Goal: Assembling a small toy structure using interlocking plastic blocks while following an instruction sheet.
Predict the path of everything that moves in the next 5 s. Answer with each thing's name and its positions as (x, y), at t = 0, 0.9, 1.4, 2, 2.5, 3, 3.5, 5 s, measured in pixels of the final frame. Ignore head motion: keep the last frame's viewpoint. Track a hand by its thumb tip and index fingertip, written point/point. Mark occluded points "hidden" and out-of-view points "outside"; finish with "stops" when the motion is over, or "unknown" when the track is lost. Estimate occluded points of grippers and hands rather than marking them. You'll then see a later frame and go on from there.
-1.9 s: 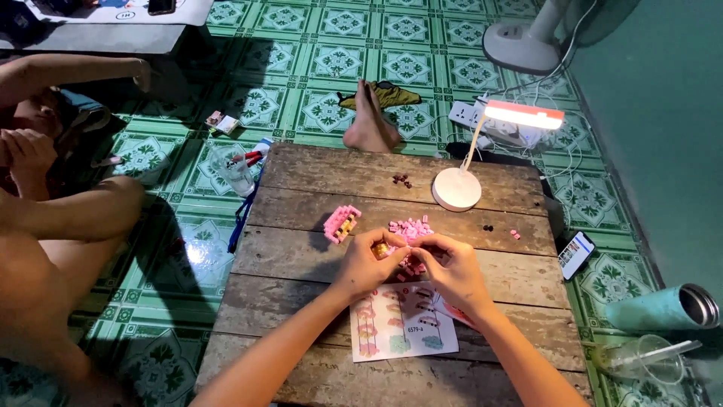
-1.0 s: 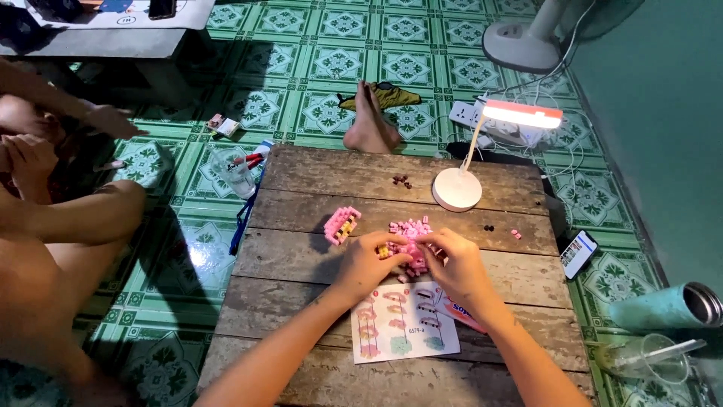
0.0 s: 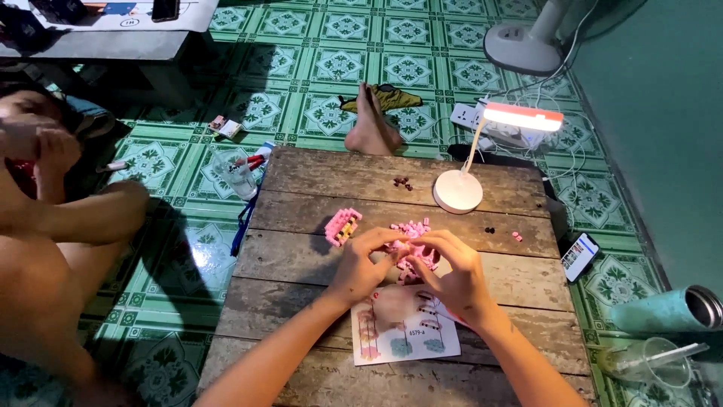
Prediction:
small yellow and pink block assembly: (398, 250) (386, 234) (404, 244) (407, 246) (405, 249) hidden hidden hidden
left hand: (406, 250)/(410, 236) (395, 238)/(396, 224) (408, 255)/(414, 236) (407, 254)/(414, 244) (408, 259)/(403, 256) (416, 264)/(409, 259) (417, 274)/(412, 266) (418, 273)/(416, 268)
right hand: (412, 252)/(411, 243) (411, 260)/(409, 248) (409, 250)/(409, 243) (413, 257)/(417, 231) (407, 263)/(404, 241) (414, 269)/(409, 237) (415, 276)/(404, 242) (417, 271)/(398, 256)

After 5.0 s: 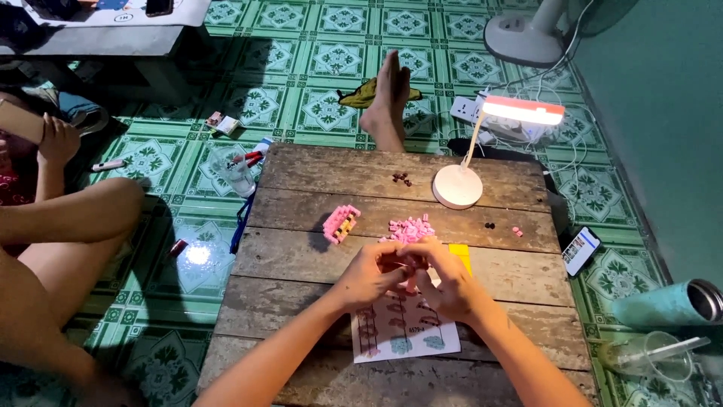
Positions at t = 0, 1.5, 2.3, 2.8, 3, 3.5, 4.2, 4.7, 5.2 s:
small yellow and pink block assembly: hidden (391, 238) (393, 233) (412, 246) (412, 246) hidden hidden (406, 235) (406, 237)
left hand: (417, 268)/(415, 264) (384, 229)/(388, 226) (388, 230)/(390, 220) (410, 249)/(414, 235) (413, 252)/(417, 244) (413, 249)/(413, 251) (404, 247)/(405, 245) (400, 241)/(404, 235) (406, 246)/(407, 244)
right hand: (417, 267)/(397, 252) (423, 265)/(415, 260) (415, 269)/(410, 257) (407, 257)/(411, 230) (410, 255)/(410, 230) (410, 252)/(402, 231) (407, 249)/(402, 228) (407, 248)/(409, 218) (408, 247)/(411, 219)

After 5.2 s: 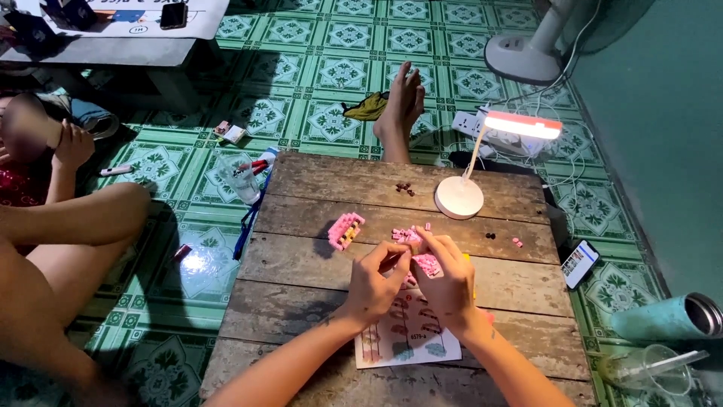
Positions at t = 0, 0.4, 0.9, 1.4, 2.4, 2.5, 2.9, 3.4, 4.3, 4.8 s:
left hand: (410, 255)/(411, 253) (410, 252)/(410, 250) (412, 254)/(411, 254) (411, 252)/(410, 251) (405, 254)/(413, 239) (408, 253)/(412, 236) (406, 251)/(412, 239) (406, 253)/(413, 240) (406, 244)/(408, 242) (403, 247)/(406, 237)
right hand: (411, 256)/(416, 228) (404, 258)/(404, 236) (408, 257)/(413, 227) (410, 259)/(411, 231) (411, 258)/(413, 236) (413, 258)/(415, 235) (414, 255)/(417, 244) (413, 259)/(416, 256) (417, 254)/(414, 237) (456, 264)/(458, 252)

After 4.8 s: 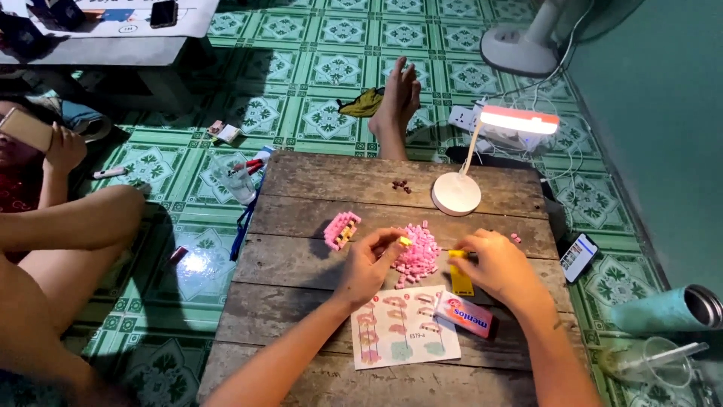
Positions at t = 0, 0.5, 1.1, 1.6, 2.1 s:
small yellow and pink block assembly: (404, 241) (405, 248) (408, 252) (411, 256) (413, 260)
flat yellow block separator tool: (460, 274) (458, 263) (428, 258) stops
left hand: (403, 246)/(406, 237) (404, 257)/(407, 243) (406, 257)/(412, 242) (410, 261)/(416, 251) (410, 266)/(417, 253)
right hand: (457, 263)/(458, 251) (459, 275)/(459, 252) (430, 263)/(421, 257) (429, 264)/(420, 257) (430, 270)/(424, 261)

